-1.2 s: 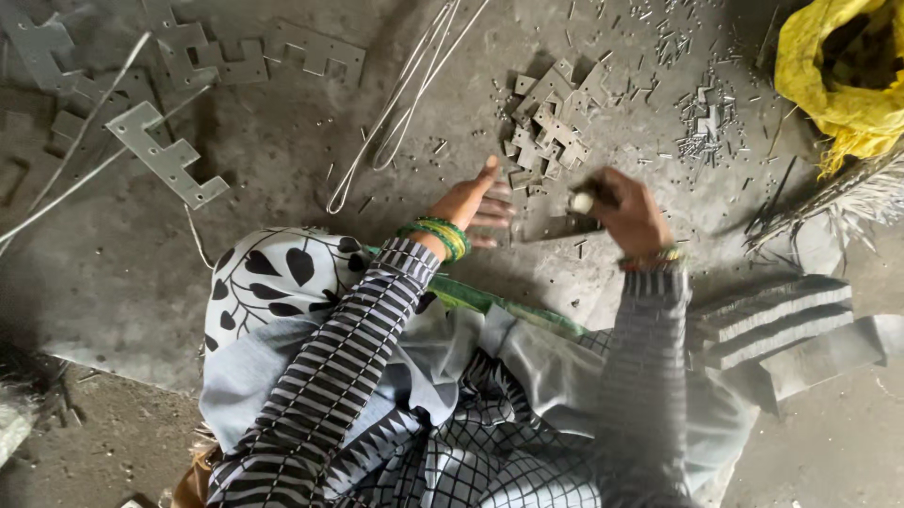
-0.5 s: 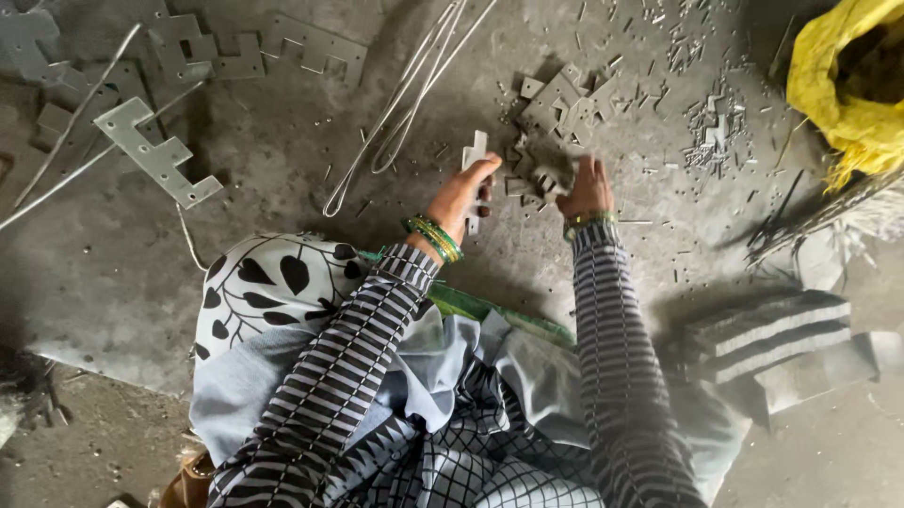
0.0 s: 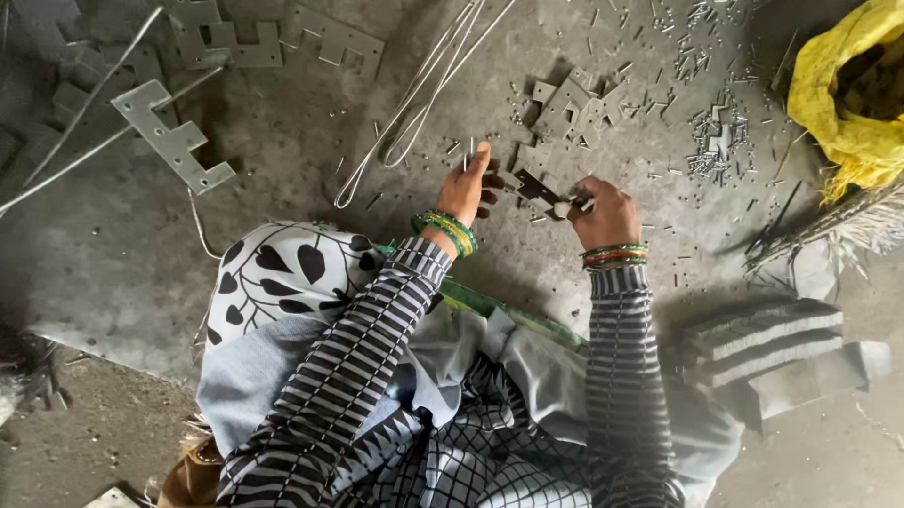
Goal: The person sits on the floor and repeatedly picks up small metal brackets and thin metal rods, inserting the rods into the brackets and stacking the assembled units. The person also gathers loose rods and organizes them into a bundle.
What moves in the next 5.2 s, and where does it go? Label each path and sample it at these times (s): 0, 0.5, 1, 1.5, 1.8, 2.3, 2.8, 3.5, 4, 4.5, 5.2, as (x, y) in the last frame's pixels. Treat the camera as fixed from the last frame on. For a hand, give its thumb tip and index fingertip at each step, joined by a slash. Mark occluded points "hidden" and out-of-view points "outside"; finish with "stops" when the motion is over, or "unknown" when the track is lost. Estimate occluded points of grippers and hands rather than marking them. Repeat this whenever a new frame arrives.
stack of notched metal brackets: (470, 164) (477, 156) (451, 158) (441, 146) (464, 149) (475, 161) (481, 175) (501, 187) (495, 187) (498, 200) (508, 200)
left hand: (481, 144)/(497, 170) (459, 118)/(508, 140) (464, 133)/(470, 146) (447, 120)/(462, 132) (470, 124)/(491, 140) (483, 133)/(501, 151) (492, 142)/(508, 173) (492, 143)/(527, 162) (508, 157)/(518, 185) (508, 156)/(519, 181) (519, 168)/(531, 191)
right hand: (562, 209)/(572, 193) (539, 192)/(554, 157) (506, 177)/(534, 160) (525, 165)/(540, 142) (571, 126)/(569, 80) (571, 220)/(580, 187) (586, 201)/(594, 182) (572, 215)/(568, 200) (569, 244)/(567, 235) (574, 239)/(590, 235) (579, 158)/(579, 134)

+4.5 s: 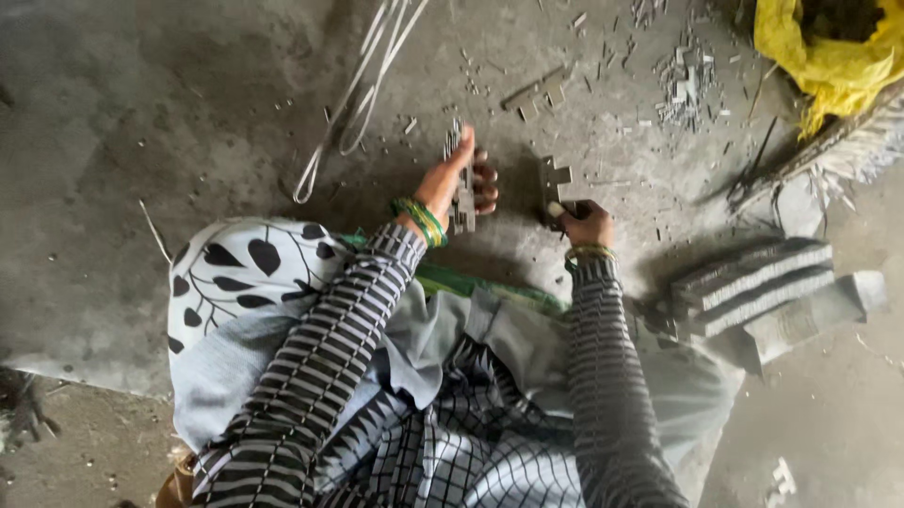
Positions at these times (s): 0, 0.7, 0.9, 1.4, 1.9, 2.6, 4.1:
stack of notched metal brackets: (463, 176) (472, 175) (472, 156) (457, 146) (430, 117) (377, 129) (445, 168)
notched metal bracket: (538, 93) (549, 106) (599, 98) hidden hidden hidden hidden
shiny notched metal bracket: (686, 80) (686, 80) (686, 80) (671, 77) (530, 184) (425, 184) hidden
left hand: (465, 129)/(484, 155) (478, 140)/(496, 163) (471, 129)/(489, 146) (454, 123)/(472, 137) (421, 94)/(438, 100) (359, 89)/(376, 94) (461, 143)/(458, 158)
right hand: (554, 209)/(570, 203) (548, 125)/(546, 99) (608, 106)/(614, 87) (660, 103)/(693, 96) (524, 192)/(531, 184) (461, 180)/(463, 157) (570, 166)/(584, 133)

